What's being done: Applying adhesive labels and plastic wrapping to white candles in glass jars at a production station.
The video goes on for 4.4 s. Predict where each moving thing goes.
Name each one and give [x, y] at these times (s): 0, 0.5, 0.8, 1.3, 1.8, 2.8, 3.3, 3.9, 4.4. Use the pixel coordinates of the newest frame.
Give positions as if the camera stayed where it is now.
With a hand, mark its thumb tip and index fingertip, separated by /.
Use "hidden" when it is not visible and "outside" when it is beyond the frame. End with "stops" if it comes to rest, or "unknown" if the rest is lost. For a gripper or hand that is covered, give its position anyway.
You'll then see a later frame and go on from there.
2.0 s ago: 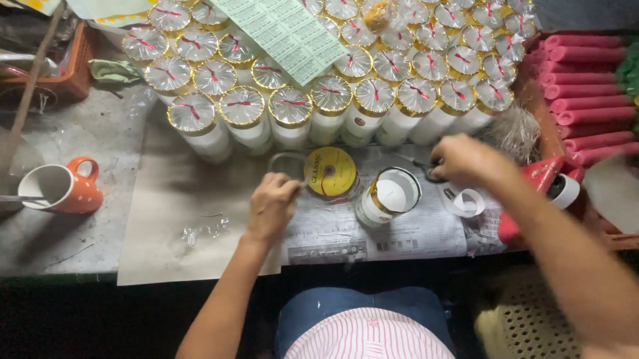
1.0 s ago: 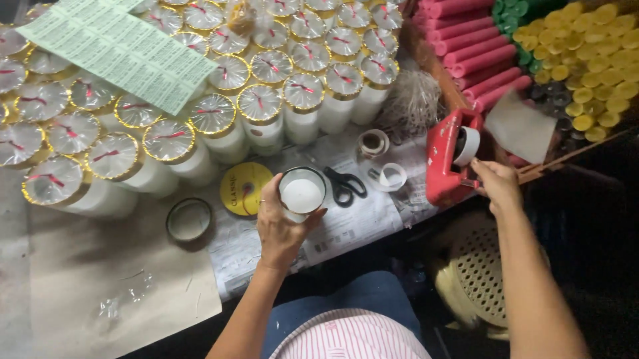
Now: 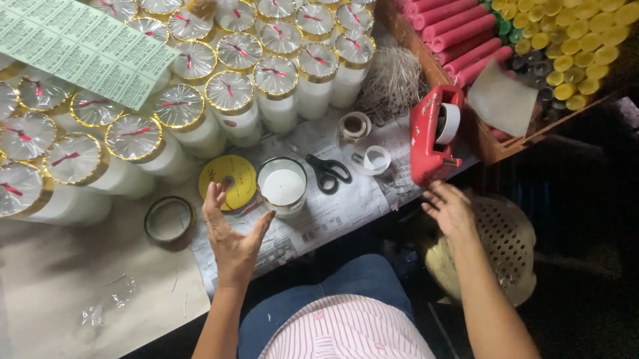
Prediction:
left hand: [272, 214]/[208, 184] [289, 221]/[277, 205] [316, 207]/[302, 196] [339, 236]/[308, 200] [315, 206]/[313, 212] [268, 211]/[264, 211] [270, 198]/[265, 196] [262, 189]/[257, 188] [282, 201]/[286, 195]
right hand: [434, 184]/[436, 185] [355, 191]/[351, 202] [334, 201]/[334, 214] [340, 201]/[340, 215] [369, 187]/[338, 180] [312, 203]/[316, 201] [311, 195]/[314, 188] [318, 180]/[320, 177] [295, 204]/[288, 198]

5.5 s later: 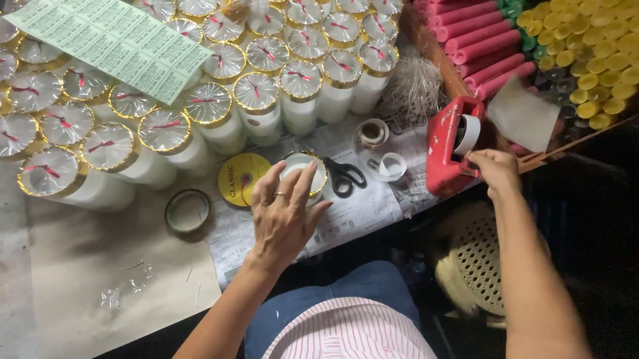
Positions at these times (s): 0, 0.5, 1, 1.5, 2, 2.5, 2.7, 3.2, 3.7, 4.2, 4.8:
left hand: [331, 202]/[315, 164] [279, 199]/[261, 174] [312, 207]/[280, 144] [302, 224]/[286, 207] [305, 215]/[304, 219] [298, 216]/[295, 215] [291, 208]/[288, 207] [290, 195]/[286, 195] [290, 188]/[284, 188] [304, 202]/[309, 196] [307, 195]/[296, 195]
right hand: [468, 154]/[470, 156] [463, 196]/[463, 198] [385, 203]/[381, 208] [323, 204]/[324, 216] [365, 211]/[341, 192] [334, 201]/[335, 201] [327, 199]/[330, 196] [325, 195]/[328, 191] [336, 181]/[342, 169] [321, 196]/[318, 189] [322, 190]/[316, 181]

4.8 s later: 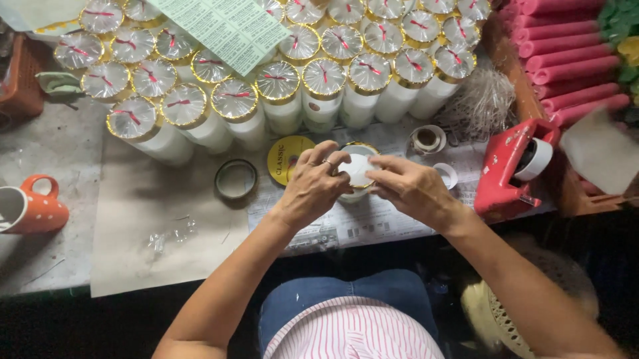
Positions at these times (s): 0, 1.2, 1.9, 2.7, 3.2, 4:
left hand: [354, 186]/[343, 184] [327, 186]/[325, 179] [364, 208]/[320, 150] [351, 217]/[349, 221] [336, 206]/[332, 208] [337, 190]/[332, 189]
right hand: [370, 185]/[367, 174] [508, 225]/[506, 226] [388, 203]/[380, 214] [405, 223]/[380, 203] [371, 206]/[373, 204] [370, 194]/[383, 185]

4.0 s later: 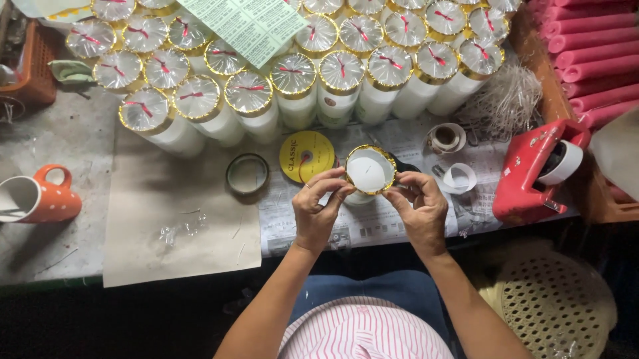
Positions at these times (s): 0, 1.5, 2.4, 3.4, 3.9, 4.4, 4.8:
clear plastic wrapper: hidden hidden outside outside [637, 103] [506, 182] [417, 217]
left hand: [353, 186]/[348, 185] [367, 190]/[362, 194] [340, 201]/[328, 175] [309, 205]/[307, 192] [322, 210]/[323, 200] [424, 212]/[429, 196] [426, 245]/[408, 253]
right hand: [387, 191]/[400, 182] [373, 193]/[378, 194] [634, 178]/[628, 184] outside outside [532, 191]/[549, 168] [417, 266]/[428, 236]

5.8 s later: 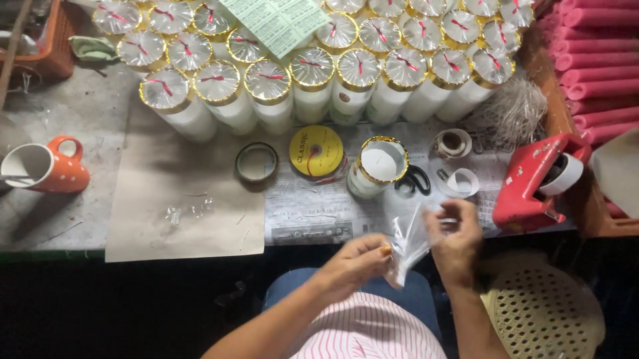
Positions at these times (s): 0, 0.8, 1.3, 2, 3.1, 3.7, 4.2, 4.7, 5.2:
white candle in glass jar with gold rim: [378, 167] [378, 167] [378, 167] [377, 170] [396, 193] [382, 162] stops
yellow ribbon spool: [316, 151] [316, 151] [316, 151] [316, 151] [316, 151] [316, 151] [317, 147] [300, 154] [307, 161]
dark gold tape roll: [257, 163] [257, 163] [257, 163] [257, 163] [257, 163] [257, 163] [257, 163] [243, 163] [244, 163]
clear plastic wrapper: [407, 229] [382, 228] [359, 231] [335, 209] [351, 215] [353, 197] [351, 195] [354, 192] [374, 185]
left hand: [390, 253]/[392, 264] [399, 266]/[393, 273] [334, 204]/[326, 206] [300, 222]/[312, 195] [360, 201]/[368, 163] [353, 179]/[346, 161] [332, 184]/[335, 156] [302, 182]/[302, 161] [349, 174]/[348, 170]
right hand: [426, 212]/[442, 204] [390, 226]/[394, 229] [396, 247]/[399, 245] [368, 183]/[373, 138] [388, 214]/[412, 172] [369, 166]/[387, 125] [383, 166]/[380, 160] [381, 164]/[383, 161] [390, 169]/[393, 173]

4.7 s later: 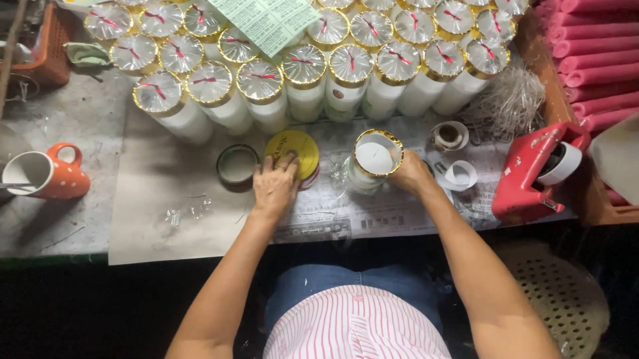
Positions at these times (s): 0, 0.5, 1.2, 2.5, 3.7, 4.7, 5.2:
white candle in glass jar with gold rim: [373, 160] [373, 160] [373, 160] [373, 160] [374, 176] [371, 188] [370, 190]
clear plastic wrapper: [349, 189] [370, 182] [384, 132] [391, 132] [357, 167] [353, 189] [368, 190]
left hand: [298, 181]/[298, 160] [345, 172]/[344, 168] [349, 124]/[350, 126] [337, 118]/[327, 130] [300, 123]/[302, 150] [295, 171]/[294, 172] [352, 192]/[342, 153]
right hand: [374, 161]/[377, 158] [386, 165]/[389, 169] [427, 123]/[422, 114] [474, 152]/[475, 130] [450, 175]/[449, 174] [441, 177]/[442, 173] [443, 181]/[440, 176]

